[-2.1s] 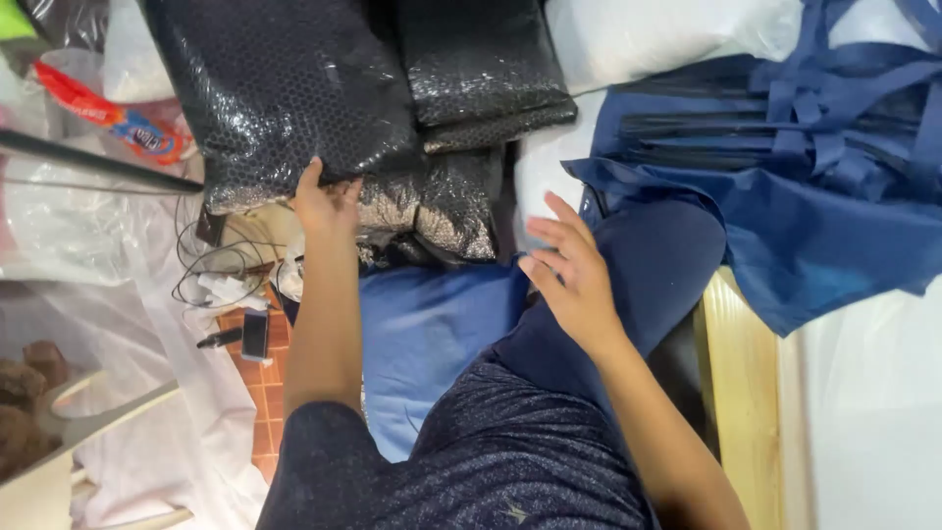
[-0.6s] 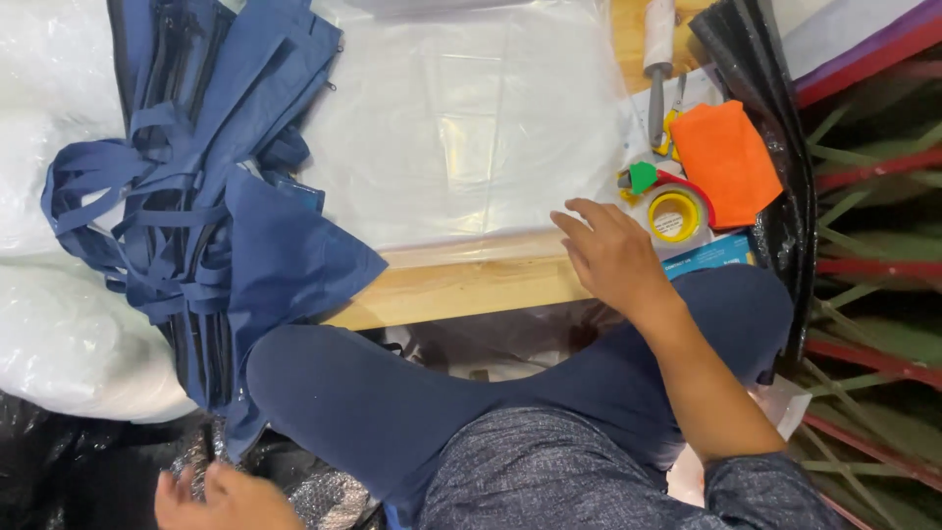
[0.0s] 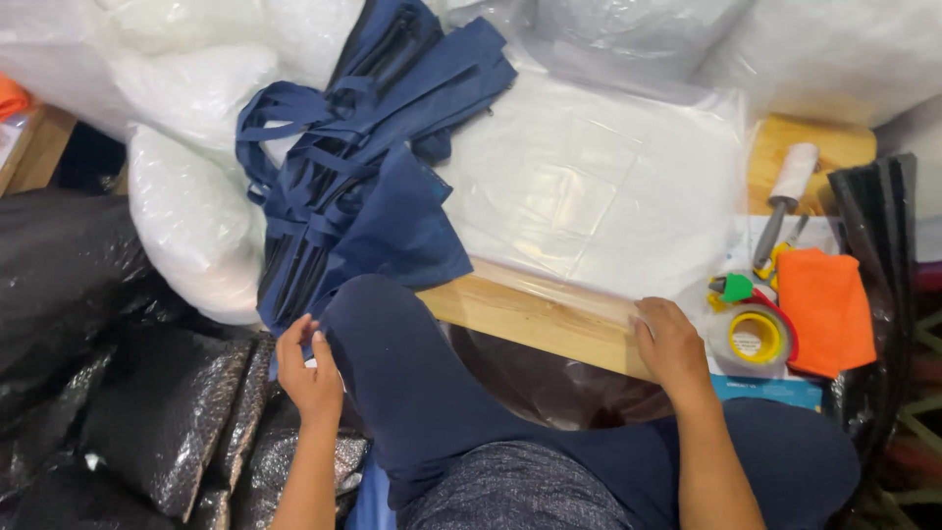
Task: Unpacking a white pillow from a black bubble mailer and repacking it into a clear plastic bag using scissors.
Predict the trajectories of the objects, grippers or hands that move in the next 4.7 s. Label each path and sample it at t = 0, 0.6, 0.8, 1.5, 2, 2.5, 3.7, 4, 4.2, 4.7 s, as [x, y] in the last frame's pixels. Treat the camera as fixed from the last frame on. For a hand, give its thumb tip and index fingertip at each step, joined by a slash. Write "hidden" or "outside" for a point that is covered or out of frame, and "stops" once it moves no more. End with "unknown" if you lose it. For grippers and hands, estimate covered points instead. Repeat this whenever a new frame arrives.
white pillow in clear plastic wrap: [194, 224] [194, 224] [194, 224] [194, 224] [194, 224] [194, 224] [194, 224] [194, 224] [190, 241] [154, 275]
left hand: [317, 332]/[310, 316] [391, 298]/[389, 277] [507, 285]/[500, 246] [527, 290]/[570, 262] [545, 281]/[555, 255] [504, 281]/[511, 260] [250, 251]/[225, 226] [226, 273]/[162, 252] [174, 270]/[140, 249] [99, 351]/[67, 345]
right hand: [638, 324]/[636, 306] [536, 291]/[545, 256] [499, 309]/[504, 257] [555, 355]/[567, 294] [825, 366]/[835, 337] [785, 306]/[794, 287] [316, 415]/[342, 424] [472, 330]/[468, 357] [424, 309]/[405, 302] [496, 299]/[485, 294]

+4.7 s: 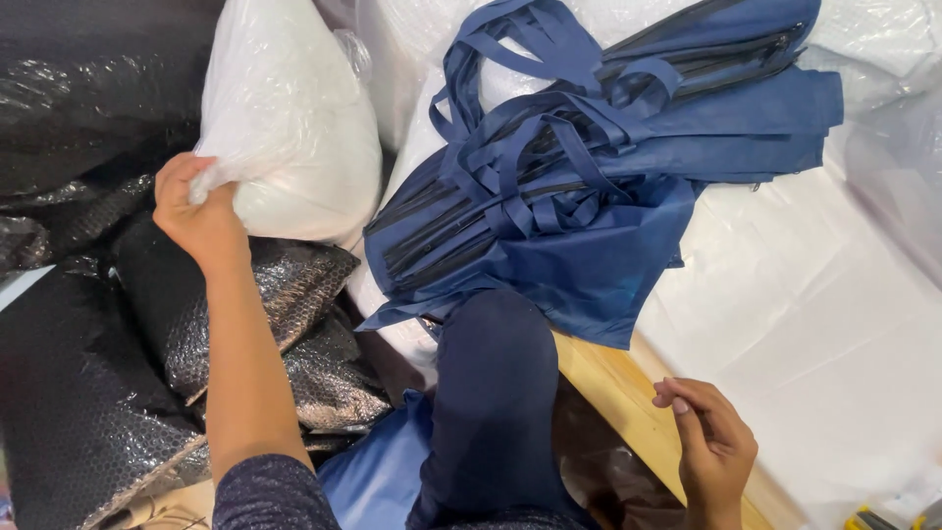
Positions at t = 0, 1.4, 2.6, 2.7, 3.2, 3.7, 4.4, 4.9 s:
white pillow in clear plastic wrap: [291, 118] [308, 41] [673, 233] [674, 232] [726, 173] [783, 213] [751, 213] [742, 201]
left hand: [238, 186]/[219, 166] [183, 85]/[119, 42] [675, 320]/[639, 270] [700, 314]/[679, 272] outside/[933, 282] outside [779, 271]/[719, 224] [774, 253]/[709, 212]
right hand: [674, 402]/[663, 388] [626, 381]/[650, 318] [851, 419]/[827, 414] [860, 412]/[841, 408] [940, 483]/[875, 442] [763, 440]/[793, 446] [828, 445]/[865, 490] [849, 461]/[902, 476]

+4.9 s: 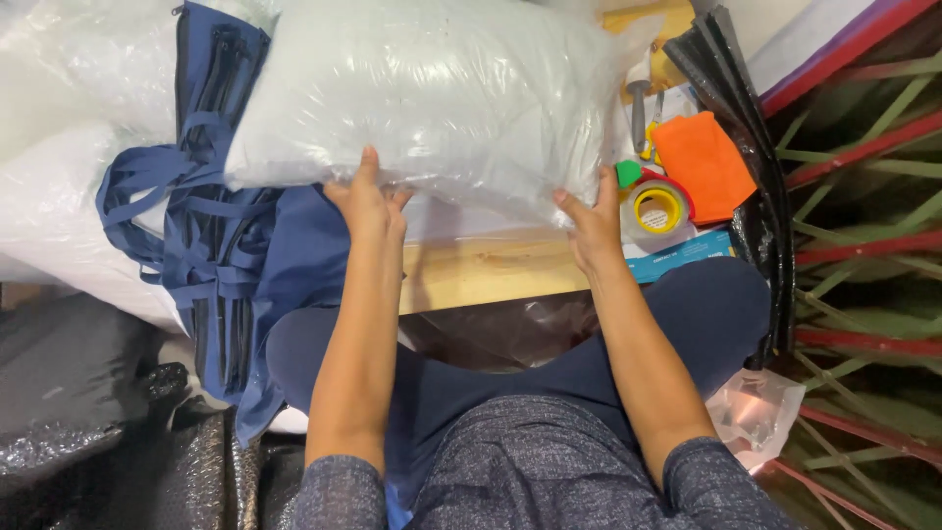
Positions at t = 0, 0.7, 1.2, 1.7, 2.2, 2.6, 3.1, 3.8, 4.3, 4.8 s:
white pillow in clear plastic wrap: [427, 96] [405, 168] [423, 163] [421, 162] [418, 170] [417, 170] [417, 166] [431, 171] [434, 176] [436, 179]
yellow-handled scissors: [653, 130] [653, 130] [653, 130] [653, 130] [689, 112] [649, 189] [569, 226] [536, 198] [536, 181] [540, 177]
left hand: [367, 145]/[325, 163] [371, 253]/[347, 272] [510, 191]/[490, 160] [503, 181]/[490, 165] [493, 160]/[494, 155] [507, 152]/[506, 150] [512, 156]/[507, 158] [515, 170]/[512, 173] [512, 178]/[512, 179] [522, 187]/[507, 143]
right hand: [555, 192]/[586, 163] [530, 210]/[567, 177] [616, 186]/[625, 175] [652, 155]/[670, 153] [697, 126]/[707, 132] [673, 187]/[675, 178] [578, 257]/[587, 235] [562, 204]/[527, 237] [561, 179]/[528, 222] [556, 184]/[540, 217]

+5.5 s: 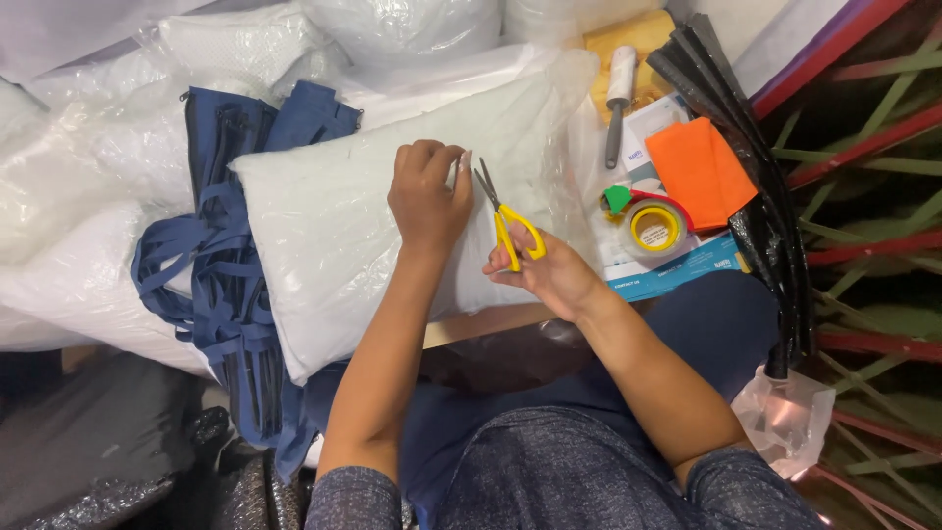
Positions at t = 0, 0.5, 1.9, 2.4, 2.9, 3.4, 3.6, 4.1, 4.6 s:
white pillow in clear plastic wrap: [405, 213] [394, 218] [402, 226] [387, 214] [370, 230] [370, 238] [365, 233] [361, 235] [360, 239]
yellow-handled scissors: [503, 215] [496, 200] [501, 183] [501, 199] [497, 183] [491, 158] [490, 158] [481, 167] [480, 162]
left hand: [461, 153]/[463, 158] [454, 190]/[460, 189] [460, 155]/[457, 148] [433, 151]/[439, 147] [453, 173]/[454, 163] [447, 187]/[449, 172] [445, 186]/[447, 172] [428, 161]/[429, 150] [434, 171]/[436, 159]
right hand: [525, 220]/[508, 260] [510, 203]/[508, 243] [508, 188]/[504, 224] [511, 213]/[510, 246] [503, 197]/[506, 236] [502, 160]/[498, 212] [500, 163]/[500, 213] [489, 173]/[495, 223] [485, 167]/[497, 210]

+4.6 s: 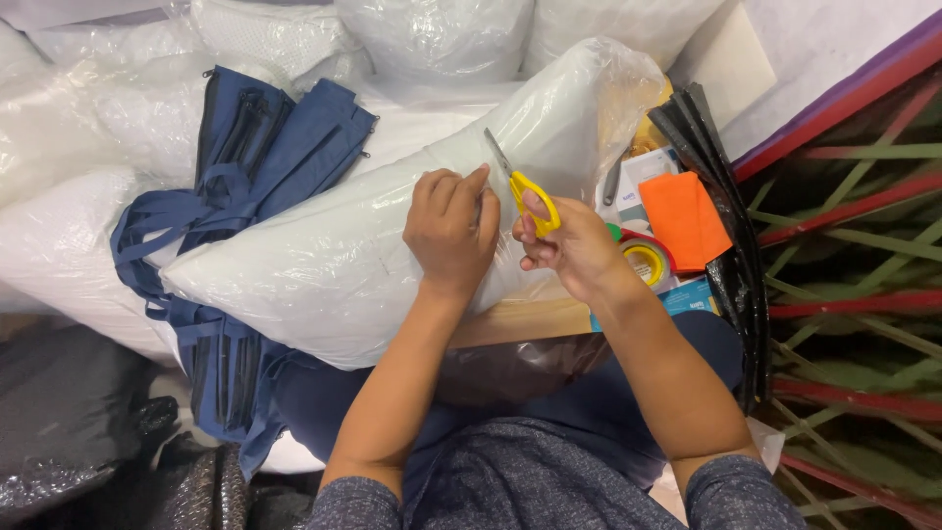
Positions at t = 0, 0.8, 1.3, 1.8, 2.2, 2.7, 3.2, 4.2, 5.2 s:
white pillow in clear plastic wrap: [397, 236] [408, 235] [397, 234] [391, 245] [394, 244] [393, 227] [408, 233] [427, 182] [405, 210]
yellow-handled scissors: [520, 181] [541, 205] [530, 202] [511, 164] [514, 166] [640, 173] [624, 128] [623, 211] [595, 225]
left hand: [481, 181]/[486, 171] [480, 151]/[479, 159] [469, 144]/[472, 150] [484, 154]/[484, 160] [475, 154]/[480, 159] [444, 127]/[450, 131] [461, 144]/[462, 153] [472, 152]/[452, 118] [500, 250]/[497, 249]
right hand: [529, 187]/[531, 229] [549, 221]/[538, 253] [546, 207]/[535, 251] [522, 160]/[518, 222] [526, 164]/[531, 214] [563, 188]/[636, 157] [575, 134]/[637, 117] [592, 227]/[634, 203] [596, 260]/[614, 222]

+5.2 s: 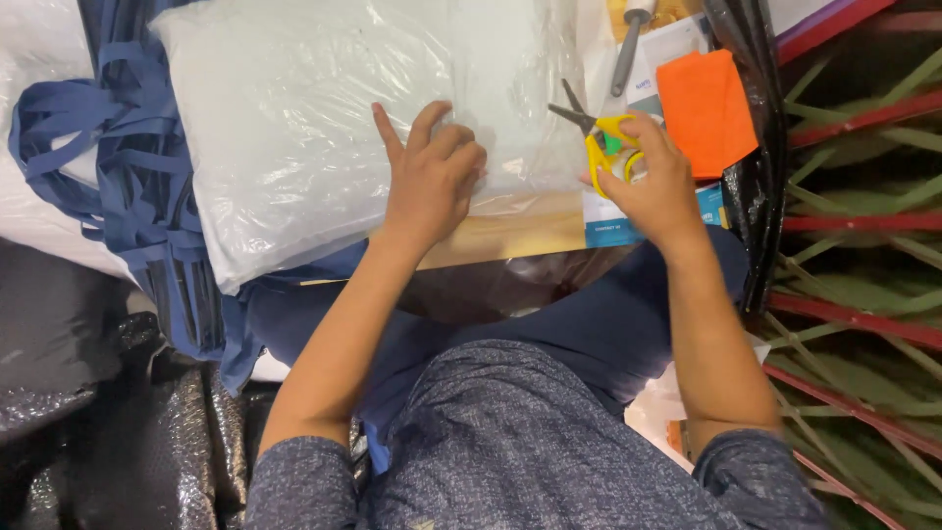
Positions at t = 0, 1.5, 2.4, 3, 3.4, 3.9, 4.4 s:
white pillow in clear plastic wrap: [361, 118] [364, 127] [363, 134] [363, 135] [383, 134] [404, 127] [407, 121]
yellow-handled scissors: [598, 132] [513, 167] [511, 171] [506, 174] [552, 180] [603, 157] [655, 152]
left hand: [481, 167]/[478, 167] [465, 163]/[471, 167] [465, 163]/[465, 169] [467, 165]/[468, 162] [474, 211]/[464, 177] [454, 184]/[457, 166] [554, 200]/[546, 194]
right hand: [596, 177]/[621, 128] [559, 159]/[536, 133] [553, 167]/[523, 126] [550, 161]/[525, 143] [599, 177]/[580, 139] [605, 186]/[628, 165] [615, 169]/[644, 170]

